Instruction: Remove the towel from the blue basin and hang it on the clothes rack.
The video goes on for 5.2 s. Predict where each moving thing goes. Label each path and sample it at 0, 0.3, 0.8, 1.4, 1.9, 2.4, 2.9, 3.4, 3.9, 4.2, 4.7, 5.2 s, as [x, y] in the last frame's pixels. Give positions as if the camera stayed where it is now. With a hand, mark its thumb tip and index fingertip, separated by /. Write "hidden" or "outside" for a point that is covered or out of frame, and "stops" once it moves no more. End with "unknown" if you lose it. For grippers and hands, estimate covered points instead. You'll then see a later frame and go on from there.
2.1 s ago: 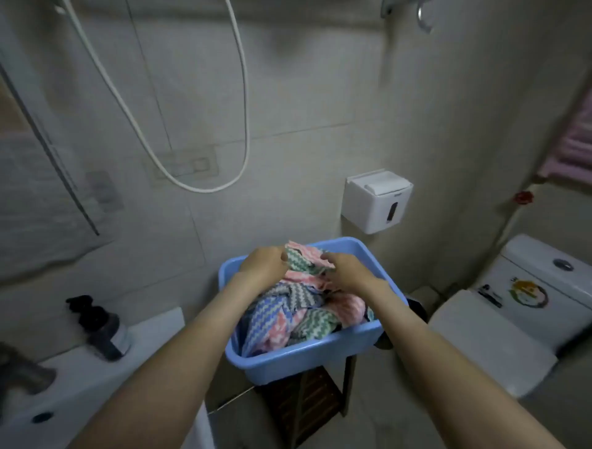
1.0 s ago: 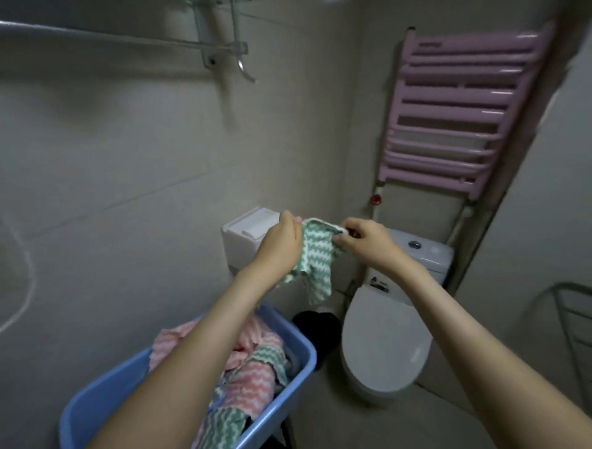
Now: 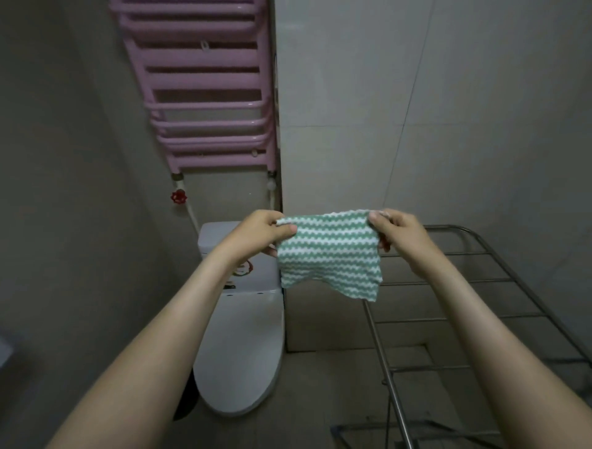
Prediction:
green and white zigzag towel: [330, 252] [294, 246] [307, 237] [411, 213] [388, 239] [371, 259] [380, 263] [388, 259] [383, 265] stops
left hand: [297, 227]/[288, 236] [262, 215]/[261, 220] [265, 208]/[266, 213] [367, 193]/[364, 195] [362, 224]/[358, 229] [359, 241]/[351, 235] [375, 255]/[369, 252] [383, 256]/[376, 252] [330, 243]/[320, 222] [181, 306]/[161, 291] outside outside
right hand: [369, 215]/[371, 229] [342, 208]/[339, 219] [350, 202]/[344, 204] [453, 203]/[445, 201] [425, 229]/[424, 233] [390, 246]/[402, 235] [388, 259]/[389, 256] [398, 264]/[397, 244] [344, 251]/[348, 220] [201, 302]/[196, 263] outside outside

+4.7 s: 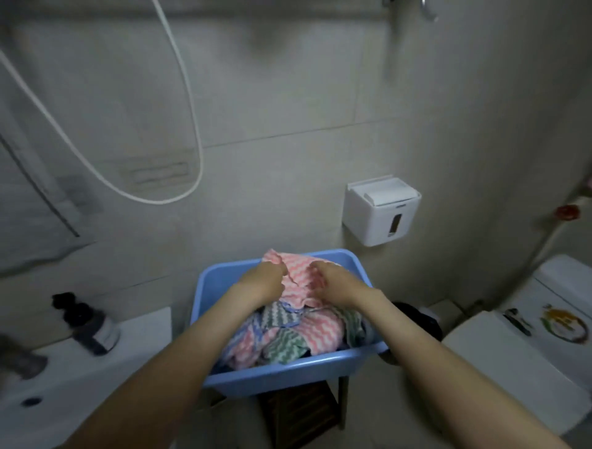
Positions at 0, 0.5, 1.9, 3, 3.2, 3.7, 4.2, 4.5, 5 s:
pink and white zigzag towel: [296, 276] [287, 276] [295, 317] [431, 276] [433, 271] [300, 257] [451, 231] outside outside
left hand: [279, 282]/[283, 274] [277, 263]/[282, 239] [309, 287]/[309, 258] [407, 242]/[409, 243] [388, 238]/[391, 241] [284, 232]/[290, 233] [420, 210]/[421, 211] outside outside
right hand: [312, 291]/[310, 275] [307, 263]/[307, 262] [303, 290]/[308, 263] [461, 288]/[446, 262] [442, 271]/[426, 248] [323, 254]/[329, 253] [476, 240]/[468, 213] outside unknown

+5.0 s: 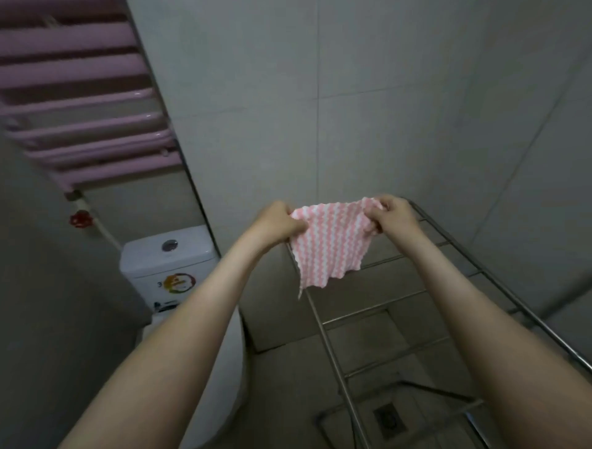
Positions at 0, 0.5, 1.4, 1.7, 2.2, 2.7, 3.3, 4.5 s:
pink and white zigzag towel: [332, 241] [371, 228] [359, 253] [356, 254] [352, 247] stops
left hand: [310, 225]/[295, 227] [344, 221]/[342, 222] [349, 240]/[348, 243] [345, 242]/[342, 246] [337, 245]/[332, 247] [337, 243]/[332, 245] [304, 235]/[297, 231] unknown
right hand: [370, 211]/[368, 211] [402, 213]/[402, 218] [359, 240]/[358, 235] [363, 238]/[367, 233] [368, 243]/[363, 223] [359, 239]/[355, 232] [328, 245]/[324, 223] outside

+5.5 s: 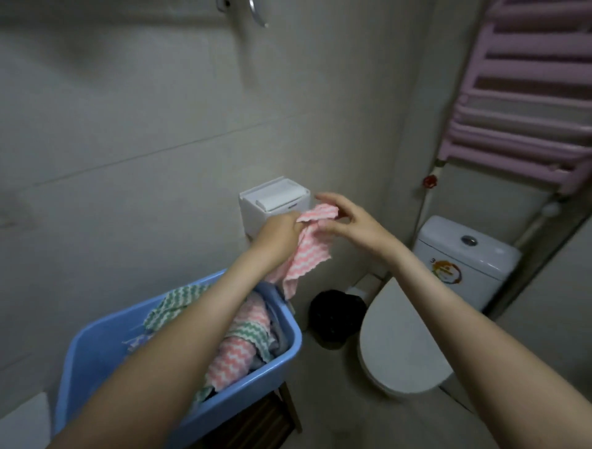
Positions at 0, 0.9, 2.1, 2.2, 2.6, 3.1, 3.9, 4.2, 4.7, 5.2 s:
pink and white zigzag towel: [307, 245] outside outside outside outside outside outside stops
left hand: [302, 219]/[300, 225] outside outside outside outside outside outside outside [349, 279]/[336, 263] [211, 305]/[217, 296]
right hand: [317, 225]/[314, 200] outside outside outside outside outside outside outside [352, 283]/[349, 249] [247, 312]/[252, 312]

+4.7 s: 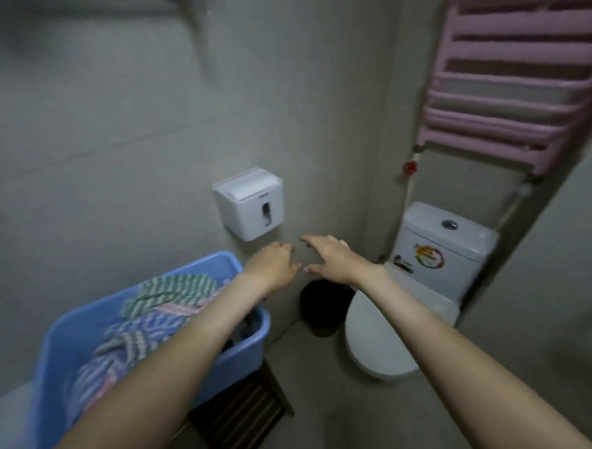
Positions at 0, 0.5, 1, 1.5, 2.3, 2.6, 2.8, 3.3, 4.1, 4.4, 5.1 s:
pink and white zigzag towel: hidden [197, 307] [197, 264] [203, 244] [554, 296] outside outside outside outside outside outside
left hand: [298, 263]/[289, 248] [166, 297]/[175, 288] [200, 265]/[199, 255] [210, 221]/[204, 223] [516, 264]/[514, 271] outside outside outside outside outside outside
right hand: [301, 266]/[300, 234] [205, 302]/[212, 302] [196, 251]/[201, 251] [208, 229]/[204, 215] [576, 269]/outside outside outside outside outside outside outside

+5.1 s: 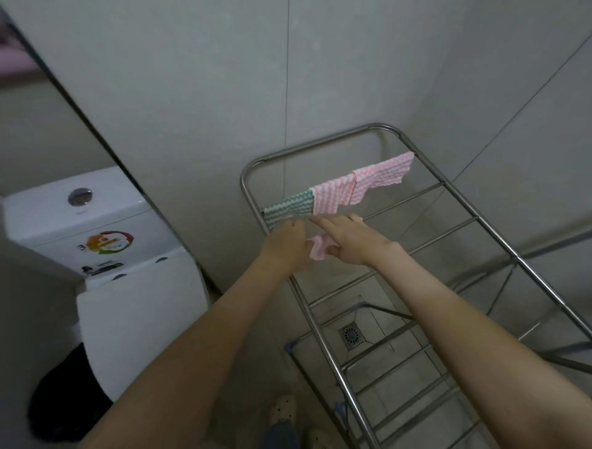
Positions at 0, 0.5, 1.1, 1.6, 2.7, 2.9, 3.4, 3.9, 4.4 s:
pink and white zigzag towel: [320, 246] [318, 260] stops
green and white zigzag towel: outside outside outside outside outside outside [265, 291] [350, 221] [357, 217]
left hand: [309, 239]/[297, 225] [189, 350]/[170, 323] unknown
right hand: [327, 247]/[309, 213] [204, 342]/[173, 305] unknown

